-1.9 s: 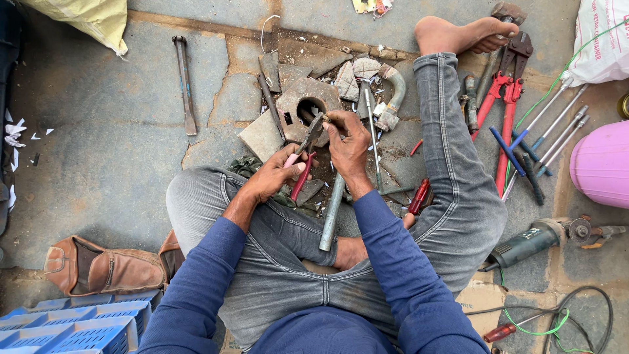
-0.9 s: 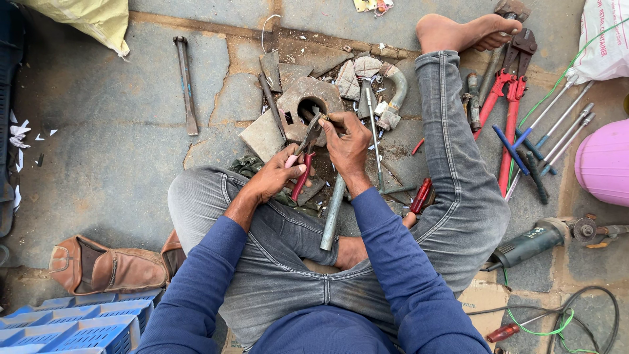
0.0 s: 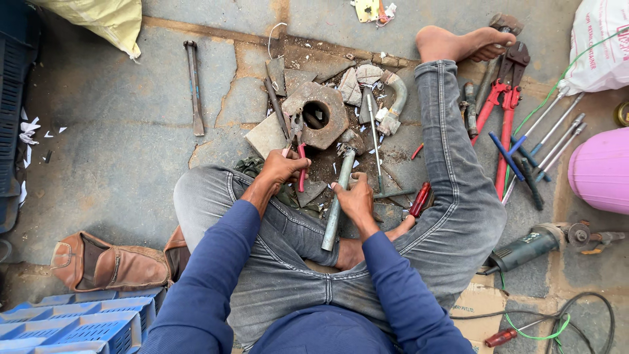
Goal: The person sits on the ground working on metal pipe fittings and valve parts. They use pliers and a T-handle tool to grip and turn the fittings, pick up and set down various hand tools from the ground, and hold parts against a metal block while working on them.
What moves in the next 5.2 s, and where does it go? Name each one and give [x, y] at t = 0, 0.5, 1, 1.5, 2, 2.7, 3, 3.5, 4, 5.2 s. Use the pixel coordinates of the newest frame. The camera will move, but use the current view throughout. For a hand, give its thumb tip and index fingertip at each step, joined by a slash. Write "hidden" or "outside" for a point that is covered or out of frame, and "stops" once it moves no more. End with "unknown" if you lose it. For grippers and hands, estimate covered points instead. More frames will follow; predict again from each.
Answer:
red-handled pliers: [298, 146] [298, 139] [295, 133] [292, 137] [290, 136] [289, 133] [288, 135] [286, 135] [284, 128] [278, 132]
hammer with metal pipe handle: [341, 187] [354, 183] [357, 180] [341, 133] [337, 121] [330, 123] [322, 131] [318, 135] [328, 132] [357, 138]
left hand: [312, 159]/[305, 160] [315, 161]/[290, 139] [302, 155]/[282, 136] [287, 165]/[280, 138] [285, 162]/[278, 136] [284, 158]/[276, 131] [283, 156]/[275, 133] [286, 166]/[273, 137] [282, 142]/[271, 128] [264, 154]/[266, 128]
right hand: [331, 182]/[354, 171] [343, 175]/[344, 173] [342, 177]/[347, 178] [344, 142]/[336, 144] [340, 132]/[336, 135] [327, 119]/[329, 126] [322, 132]/[319, 132] [320, 142]/[320, 131] [331, 144]/[336, 129] [311, 128]/[317, 116]

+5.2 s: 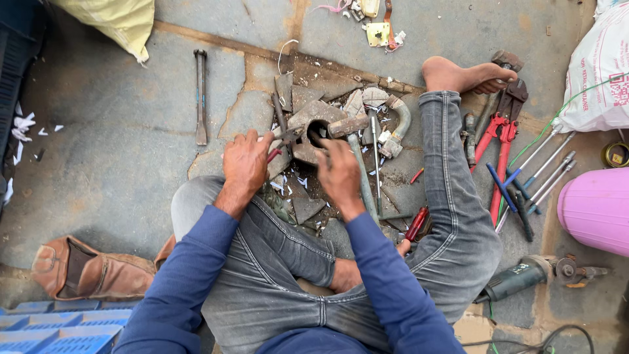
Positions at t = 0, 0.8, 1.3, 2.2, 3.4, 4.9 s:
hammer with metal pipe handle: [359, 157] [359, 157] [363, 163] [333, 148] stops
small brass valve fitting: [302, 131] [304, 127] [305, 120] [308, 116] hidden hidden
right hand: [313, 144]/[320, 133] [302, 117]/[302, 110] [350, 174]/[370, 177] [332, 170]/[336, 133] [330, 168]/[344, 131] [325, 168]/[341, 129]

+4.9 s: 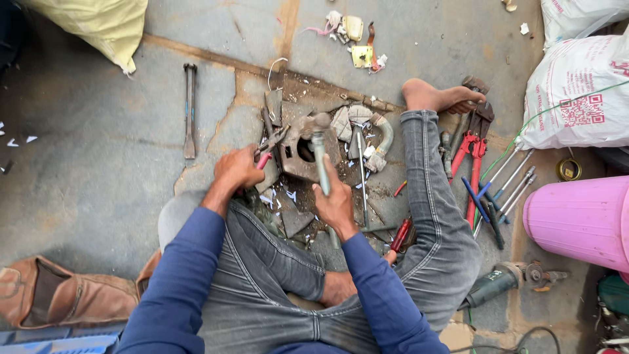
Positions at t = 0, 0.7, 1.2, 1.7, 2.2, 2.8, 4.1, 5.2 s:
red-handled pliers: [269, 148] [288, 167] [295, 175] [290, 177] [294, 185] [285, 179] stops
hammer with metal pipe handle: [322, 165] [343, 177] [345, 181] [345, 181] [342, 175] [348, 189] [336, 199] [352, 196]
small brass valve fitting: hidden [319, 138] [325, 149] [317, 162] [312, 166] [303, 161] stops
left hand: [256, 172]/[257, 152] [277, 200]/[296, 168] [279, 198]/[291, 168] [278, 192]/[282, 170] [282, 205]/[273, 186] [277, 197]/[268, 179] [279, 194]/[269, 174] [270, 199]/[268, 179]
right hand: [312, 182]/[327, 144] [339, 156]/[343, 144] [329, 149]/[322, 140] [318, 156]/[314, 149] [339, 172]/[349, 173] [340, 202]/[351, 168] [333, 205]/[337, 175] [342, 196]/[359, 173]

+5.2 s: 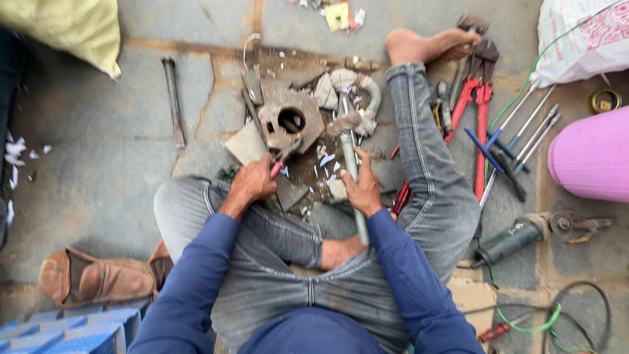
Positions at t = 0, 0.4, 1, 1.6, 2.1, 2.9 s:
red-handled pliers: [282, 160] [292, 173] [299, 195] [303, 206] [307, 206] [314, 207]
small brass valve fitting: [298, 142] [313, 148] [326, 172] [335, 186] [337, 184] [347, 171]
left hand: [273, 179]/[269, 160] [285, 188]/[290, 174] [296, 207]/[300, 190] [301, 216]/[305, 192] [304, 214]/[306, 191] [309, 235]/[312, 209]
right hand: [341, 167]/[354, 141] [340, 165]/[358, 156] [366, 157]/[362, 146] [340, 196]/[338, 180] [348, 186]/[356, 184] [359, 192]/[372, 182]

